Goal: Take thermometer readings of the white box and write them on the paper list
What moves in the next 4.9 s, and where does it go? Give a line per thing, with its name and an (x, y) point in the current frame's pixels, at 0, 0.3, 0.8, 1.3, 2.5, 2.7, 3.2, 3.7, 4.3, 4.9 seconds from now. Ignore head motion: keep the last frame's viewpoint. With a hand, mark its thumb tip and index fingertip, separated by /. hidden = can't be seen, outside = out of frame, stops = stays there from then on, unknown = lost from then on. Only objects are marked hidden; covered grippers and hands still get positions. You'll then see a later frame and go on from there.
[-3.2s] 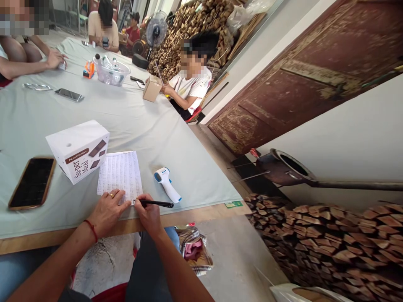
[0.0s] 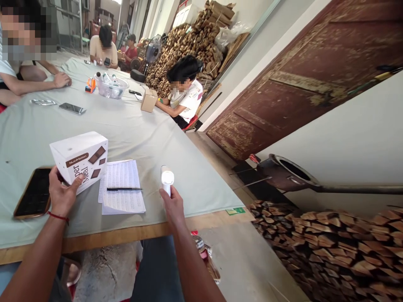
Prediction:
white Super Meal box: (80, 160) (90, 171) (92, 175) (93, 177) (81, 158) stops
white and blue infrared thermometer: (167, 180) (125, 183) (104, 180) (104, 183) (165, 183) (164, 184) (169, 190) stops
black pen: (124, 189) (124, 189) (124, 189) (124, 189) (124, 189) (124, 189) (125, 186) (167, 200) (165, 197) (163, 198)
left hand: (83, 174)/(66, 165) (82, 175)/(74, 168) (83, 178)/(80, 171) (84, 181)/(80, 172) (87, 176)/(61, 162) (96, 183)/(66, 167) (142, 225)/(146, 214) (145, 230)/(145, 216) (147, 233)/(148, 216) (146, 233)/(149, 217)
right hand: (160, 190)/(160, 188) (120, 193)/(121, 199) (99, 185)/(100, 194) (100, 187)/(102, 194) (161, 191)/(162, 187) (165, 194)/(168, 186) (137, 188)/(135, 187) (148, 204)/(147, 203) (147, 206)/(146, 208) (146, 206)/(145, 209)

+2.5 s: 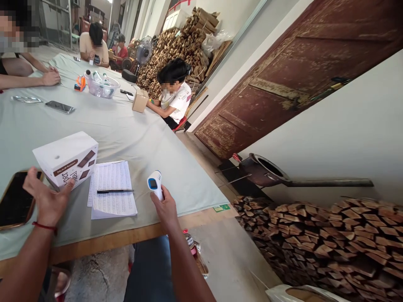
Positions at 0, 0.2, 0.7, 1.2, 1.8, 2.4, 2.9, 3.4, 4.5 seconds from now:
white and blue infrared thermometer: (156, 185) (154, 186) (159, 192) stops
black pen: (115, 191) (115, 191) (114, 191) (157, 205) (155, 202) (153, 203) (154, 204) (153, 205) (152, 206)
left hand: (75, 180)/(44, 165) (84, 187)/(49, 172) (133, 229)/(137, 217) (136, 233)/(136, 218) (138, 236)/(139, 219) stops
right hand: (152, 192)/(153, 188) (156, 195)/(158, 187) (128, 190)/(126, 189) (139, 206)/(138, 206) (138, 208)/(137, 211) stops

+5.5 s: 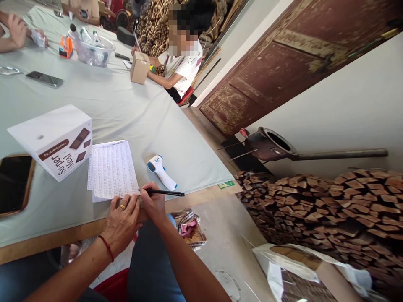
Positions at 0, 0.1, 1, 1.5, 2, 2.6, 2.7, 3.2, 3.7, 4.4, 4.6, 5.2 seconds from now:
white Super Meal box: (55, 141) (55, 141) (55, 141) (60, 152) (65, 163) (64, 163) (64, 164) (63, 163) (56, 157) (56, 144) stops
white and blue infrared thermometer: (161, 172) (161, 172) (161, 172) (154, 167) (82, 166) (71, 167) (70, 168) (67, 168) (121, 173) (159, 166) (159, 167) (163, 174)
black pen: (162, 192) (167, 192) (104, 175) (104, 175) (104, 175) (104, 175) (104, 175) (104, 175) (104, 175) (104, 175) (104, 175) (110, 168)
left hand: (139, 218)/(140, 201) (139, 218)/(140, 201) (53, 165)/(19, 154) unknown
right hand: (142, 189)/(143, 192) (145, 188)/(145, 190) (141, 172)/(142, 162) (149, 174)/(151, 171) (84, 173)/(87, 184) (75, 168)/(80, 180) (74, 168)/(80, 181) (72, 170)/(79, 183) (119, 177)/(121, 184) (159, 174)/(163, 169) (155, 172)/(160, 164) (134, 172)/(132, 173)

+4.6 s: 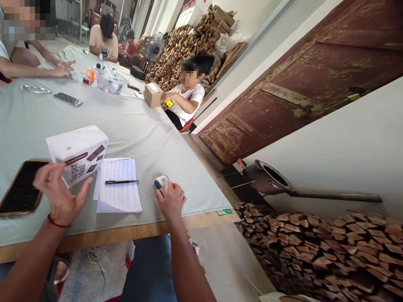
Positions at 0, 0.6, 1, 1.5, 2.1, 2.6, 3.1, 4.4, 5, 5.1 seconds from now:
white and blue infrared thermometer: (162, 185) (166, 192) stops
black pen: (122, 182) (125, 178) (152, 203) (149, 204) (150, 207) (147, 208) (145, 208) (147, 209) stops
left hand: (92, 178)/(71, 162) (118, 212)/(120, 214) (121, 214)/(126, 213) stops
right hand: (157, 189)/(162, 182) (138, 187)/(136, 188) (134, 200)/(130, 197) (137, 207)/(137, 207) (135, 209)/(134, 210) stops

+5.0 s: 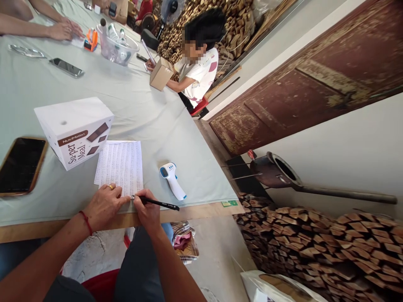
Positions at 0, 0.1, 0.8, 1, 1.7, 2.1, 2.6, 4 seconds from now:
white Super Meal box: (75, 131) (75, 131) (75, 131) (75, 131) (75, 131) (75, 131) (75, 132) (83, 151)
white and blue infrared thermometer: (172, 180) (172, 180) (172, 180) (172, 180) (172, 180) (172, 180) (172, 180) (97, 155)
black pen: (157, 203) (159, 202) (158, 203) (158, 203) (159, 203) (160, 194) (128, 166) (128, 166)
left hand: (121, 200)/(127, 200) (121, 200)/(127, 200) (121, 200)/(126, 200) (121, 200)/(127, 200) (121, 200)/(127, 200) (116, 189)/(120, 189) (76, 156)/(54, 133) (67, 151)/(69, 146)
right hand: (137, 197)/(136, 200) (137, 197)/(137, 199) (137, 197)/(137, 201) (138, 198)/(137, 200) (138, 197)/(138, 200) (152, 177)/(149, 173) (151, 174)/(156, 165) (94, 160)/(96, 176)

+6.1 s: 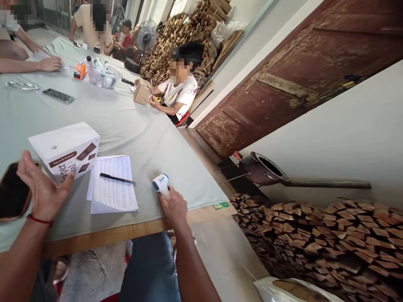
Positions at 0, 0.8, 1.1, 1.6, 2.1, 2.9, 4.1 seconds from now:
white and blue infrared thermometer: (162, 185) (164, 193) stops
black pen: (117, 179) (123, 177) (150, 219) (148, 211) stops
left hand: (78, 174)/(28, 150) (116, 214)/(118, 217) stops
right hand: (163, 195)/(168, 187) (134, 188)/(133, 189) (133, 207)/(131, 205) (133, 209)/(132, 211) (130, 211)/(129, 214) stops

